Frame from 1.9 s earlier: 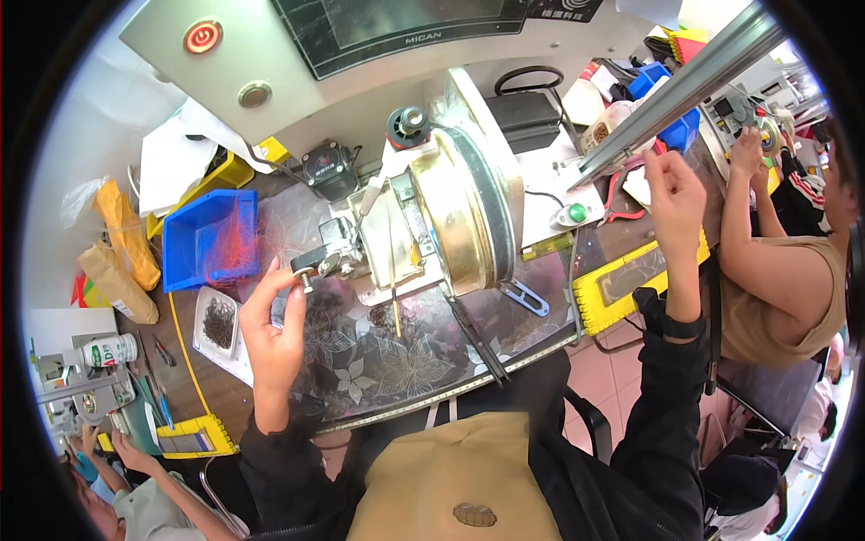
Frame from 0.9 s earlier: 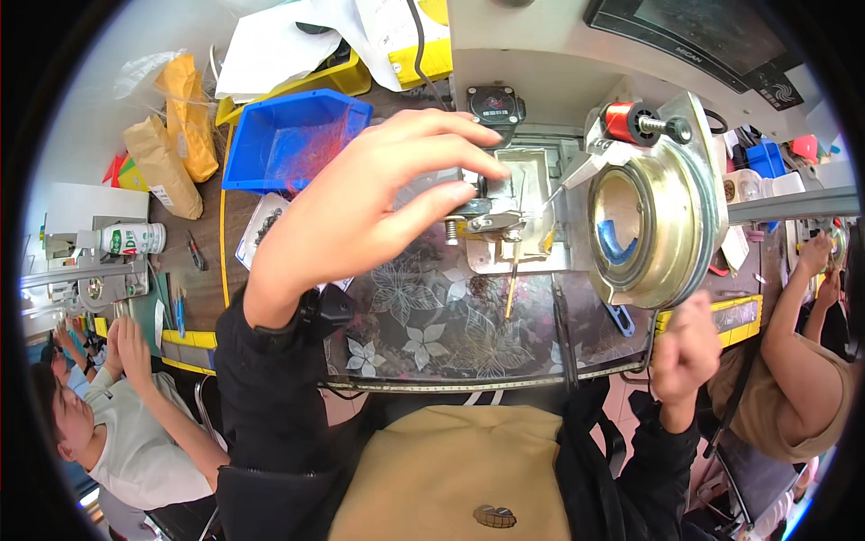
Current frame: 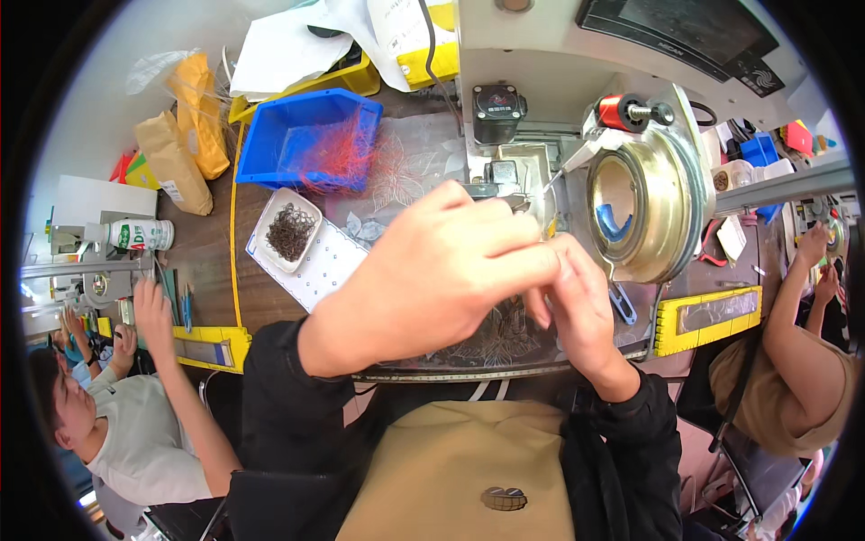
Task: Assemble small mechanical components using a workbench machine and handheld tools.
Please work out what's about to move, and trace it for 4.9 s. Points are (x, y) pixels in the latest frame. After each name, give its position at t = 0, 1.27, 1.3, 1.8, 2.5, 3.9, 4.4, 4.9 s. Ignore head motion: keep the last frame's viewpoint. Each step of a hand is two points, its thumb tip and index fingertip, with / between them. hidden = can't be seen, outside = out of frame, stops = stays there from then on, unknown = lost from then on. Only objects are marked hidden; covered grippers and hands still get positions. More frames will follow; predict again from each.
blue-handled thread snips: (620, 302) (620, 302) (620, 302) (620, 302) (620, 302) (620, 302) (620, 302) (612, 285)
thin wooden applicator stick: (513, 273) (513, 273) (513, 273) (513, 273) hidden (582, 298) (541, 278) (511, 264)
left hand: (507, 279)/(537, 276) (519, 188)/(542, 176) (520, 188)/(543, 176) (481, 236)/(506, 223) (522, 296)/(535, 298) (479, 298)/(502, 296) (486, 296)/(501, 292) (486, 286)/(502, 291)
right hand: (550, 258)/(526, 275) (533, 177)/(517, 175) (534, 175)/(517, 172) (538, 214)/(524, 191) (514, 280)/(508, 262) (587, 374)/(594, 372) (510, 295)/(529, 279) (624, 299)/(629, 308)

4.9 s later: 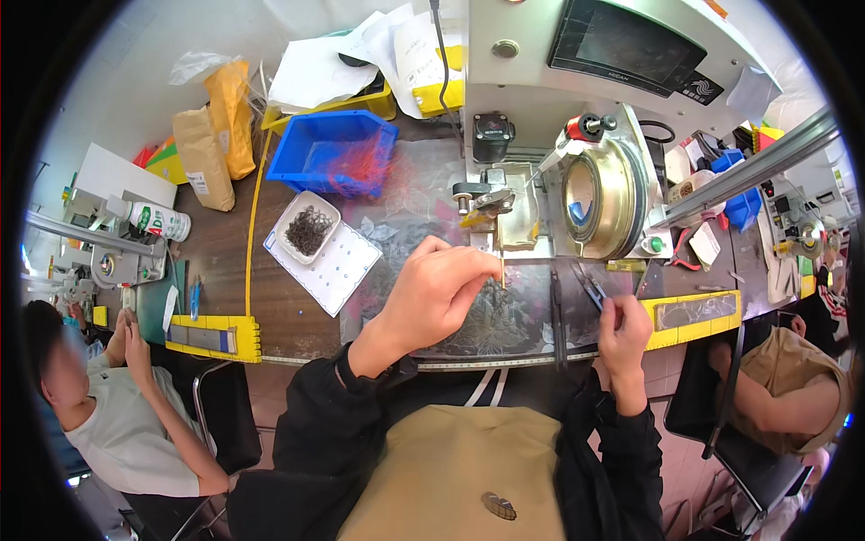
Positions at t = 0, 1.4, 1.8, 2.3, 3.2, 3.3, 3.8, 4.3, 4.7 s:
left hand: (480, 274)/(493, 277) (421, 206)/(433, 203) (436, 213)/(444, 215) (433, 216)/(441, 216) (467, 216)/(468, 184) stops
right hand: (604, 301)/(609, 309) (594, 303)/(602, 311) (594, 301)/(602, 310) (594, 301)/(602, 310) (592, 294)/(597, 280) (595, 294)/(598, 281) stops

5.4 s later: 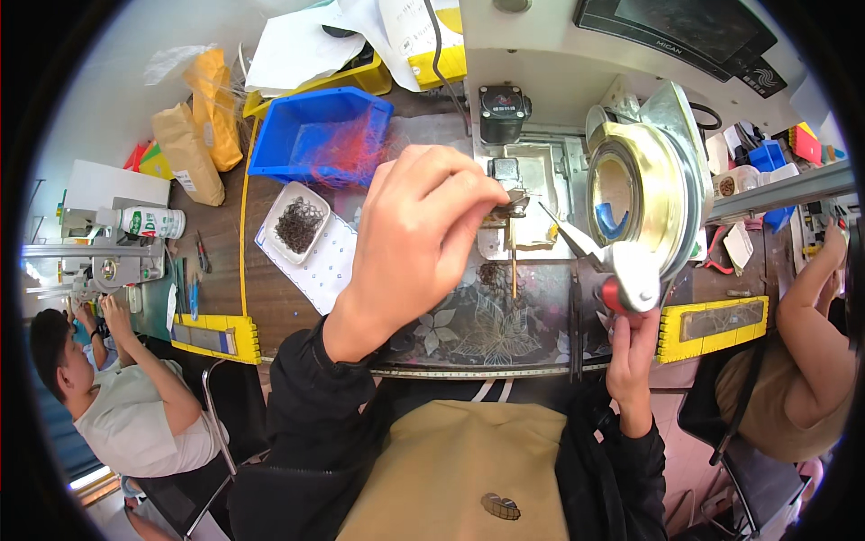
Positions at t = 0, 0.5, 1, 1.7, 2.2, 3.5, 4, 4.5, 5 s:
blue-handled thread snips: (585, 296) (558, 306) (553, 262) (554, 256) (540, 241) (619, 302) stops
left hand: (476, 204)/(491, 196) (505, 224)/(515, 226) (507, 229)/(514, 231) (509, 233)/(516, 232) (500, 227)/(510, 223) (348, 193)/(346, 138) (468, 287)/(477, 220) (460, 271)/(461, 206) (473, 265)/(470, 204)
right hand: (622, 318)/(621, 304) (574, 288)/(534, 306) (576, 226)/(521, 258) (578, 220)/(525, 252) (562, 220)/(524, 252) (618, 299)/(623, 279) (555, 379)/(538, 373) outside (569, 524)/(550, 515)

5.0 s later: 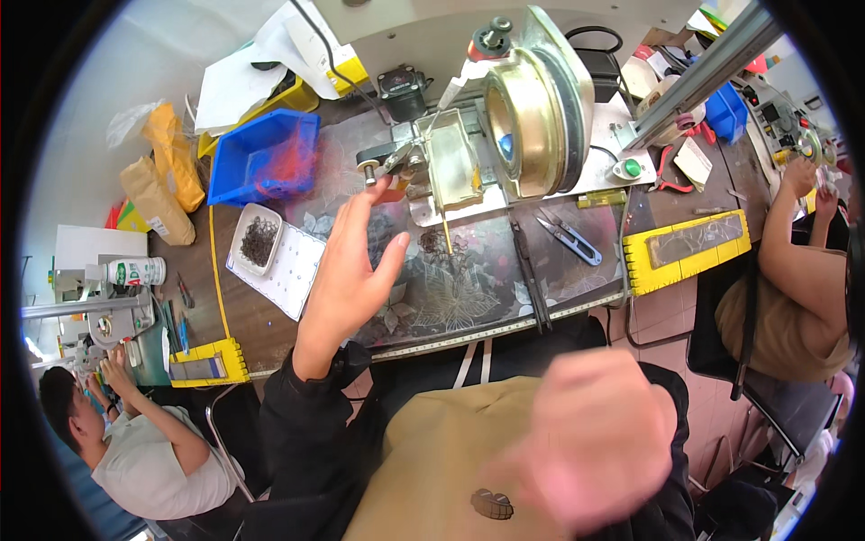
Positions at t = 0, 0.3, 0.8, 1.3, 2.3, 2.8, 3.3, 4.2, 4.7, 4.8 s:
left hand: (400, 236)/(384, 182) (359, 271)/(344, 211) (355, 343)/(343, 292) (355, 354)/(351, 271) (358, 356)/(333, 281) (367, 348)/(358, 286) (368, 329)/(360, 277) (379, 327)/(371, 273) (388, 351)/(380, 296) (385, 357)/(380, 301)
right hand: (544, 474)/(507, 461) (568, 345)/(546, 309) (528, 296)/(507, 279) (528, 315)/(504, 300) (549, 310)/(522, 301) (545, 308)/(530, 298) (536, 290)/(526, 277) (519, 300)/(513, 276) (614, 405)/(616, 395) (589, 436)/(591, 438)

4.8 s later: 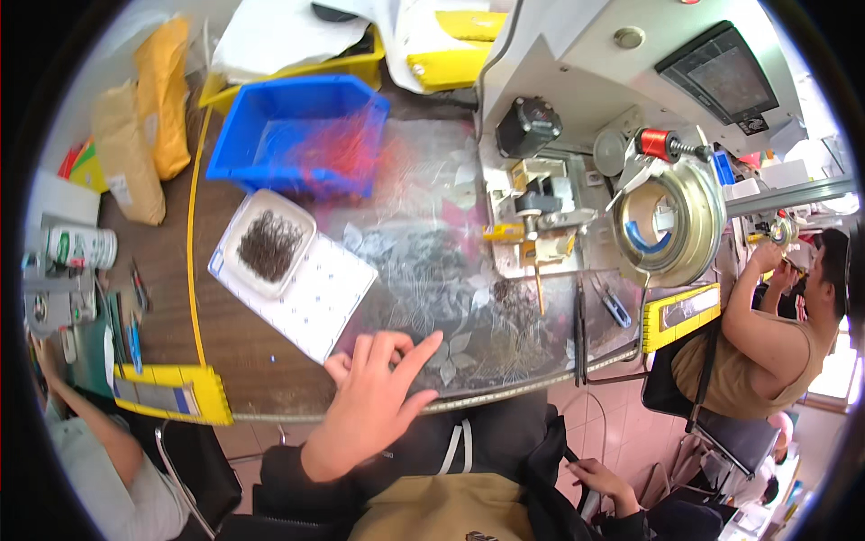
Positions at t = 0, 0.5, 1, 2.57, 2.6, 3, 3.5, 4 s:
left hand: (428, 401)/(436, 341) (428, 372)/(433, 326) (389, 371)/(390, 323) (419, 314)/(428, 266) (421, 314)/(431, 266) (413, 312)/(419, 265) (410, 302)/(417, 259) (410, 293)/(416, 253)
right hand: (569, 467)/(565, 469) (577, 397)/(576, 405) (572, 414)/(571, 415) (579, 336)/(609, 312) (579, 337)/(606, 310) (607, 357)/(600, 364) (621, 420)/(613, 427) (622, 499)/(620, 501)

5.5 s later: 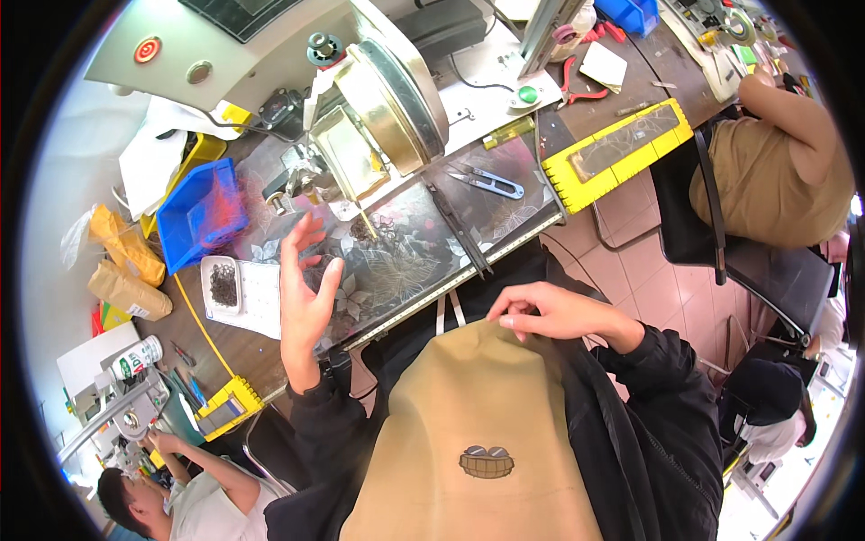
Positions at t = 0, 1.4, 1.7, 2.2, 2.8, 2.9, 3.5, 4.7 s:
left hand: (339, 263)/(308, 215) (340, 197)/(319, 168) (337, 199)/(322, 168) (314, 222)/(278, 186) (362, 239)/(354, 235) (360, 241)/(351, 238) (349, 231)/(342, 230) (361, 235)/(352, 231)
right hand: (503, 323)/(494, 321) (340, 162)/(346, 156) (341, 165)/(348, 159) (352, 187)/(357, 181) (370, 224)/(376, 218) (368, 228)/(373, 222) (515, 145)/(517, 139) (700, 2)/outside

